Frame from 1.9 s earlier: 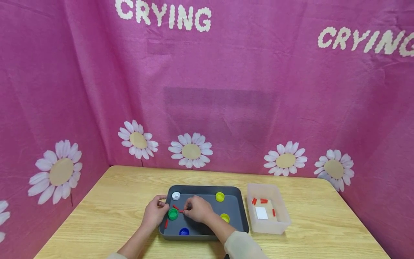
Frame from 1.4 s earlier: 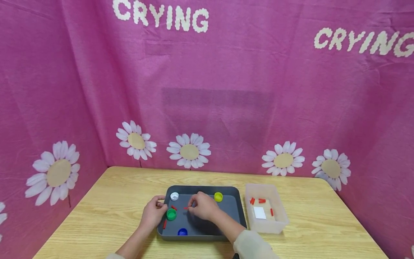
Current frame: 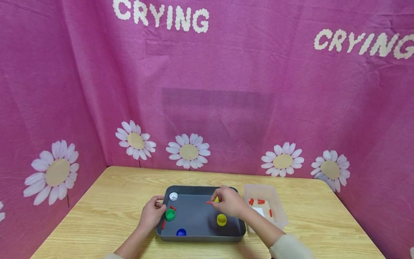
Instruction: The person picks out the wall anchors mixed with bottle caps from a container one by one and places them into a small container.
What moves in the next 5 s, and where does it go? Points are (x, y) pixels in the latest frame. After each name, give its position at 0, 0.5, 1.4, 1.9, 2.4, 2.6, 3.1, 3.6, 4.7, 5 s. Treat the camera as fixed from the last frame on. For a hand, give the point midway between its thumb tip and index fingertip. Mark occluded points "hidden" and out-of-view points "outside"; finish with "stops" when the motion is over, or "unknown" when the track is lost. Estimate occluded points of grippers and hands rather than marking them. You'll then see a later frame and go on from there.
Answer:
red wall anchor: (210, 203) (221, 202) (241, 196) (252, 194) (261, 197) (260, 198) (261, 198) (267, 207) stops
right hand: (214, 200) (225, 200) (246, 194) (255, 194) (264, 195) (264, 196) (263, 196) (263, 194) (244, 188) (235, 188)

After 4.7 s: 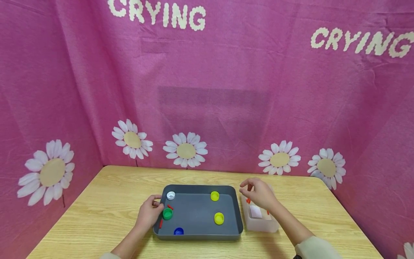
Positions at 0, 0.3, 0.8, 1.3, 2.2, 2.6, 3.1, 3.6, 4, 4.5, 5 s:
red wall anchor: (171, 206) (171, 206) (171, 206) (171, 206) (171, 206) (171, 206) (171, 207) (171, 206) (171, 206) (175, 202) (181, 201)
right hand: (241, 186) (232, 186) (218, 190) (201, 194) (180, 205) (177, 206) (175, 206) (176, 205) (178, 204) (183, 201) (188, 200)

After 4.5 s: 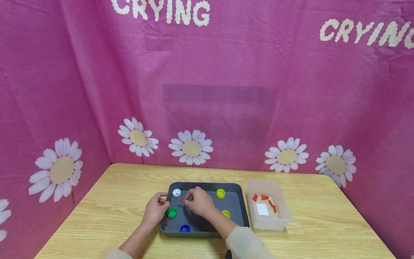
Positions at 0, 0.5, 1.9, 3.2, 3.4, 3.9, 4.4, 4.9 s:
red wall anchor: (181, 200) (186, 199) (216, 191) (259, 191) (264, 192) (266, 192) (266, 192) (264, 204)
right hand: (189, 199) (194, 197) (221, 191) (263, 191) (267, 192) stops

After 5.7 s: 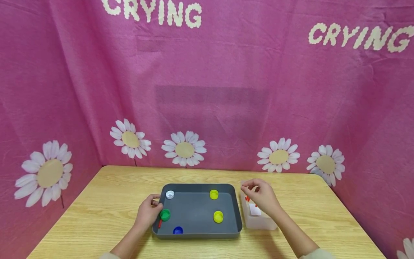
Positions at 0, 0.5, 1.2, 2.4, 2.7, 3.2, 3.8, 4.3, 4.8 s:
red wall anchor: (160, 224) (160, 224) (160, 224) (160, 223) (161, 222) (162, 221) (167, 218) (174, 215) (185, 209)
right hand: (243, 186) (215, 195) (183, 211) (166, 220) (166, 219) (165, 219) (171, 217) (178, 212) (188, 207)

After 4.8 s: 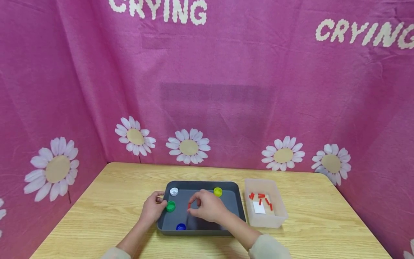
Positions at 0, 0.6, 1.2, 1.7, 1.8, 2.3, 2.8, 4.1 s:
red wall anchor: (189, 206) (213, 195) (232, 189) (244, 187) (247, 188) (255, 192) (255, 193) (254, 205)
right hand: (192, 204) (216, 194) (233, 189) (246, 187) (248, 187) (256, 191) stops

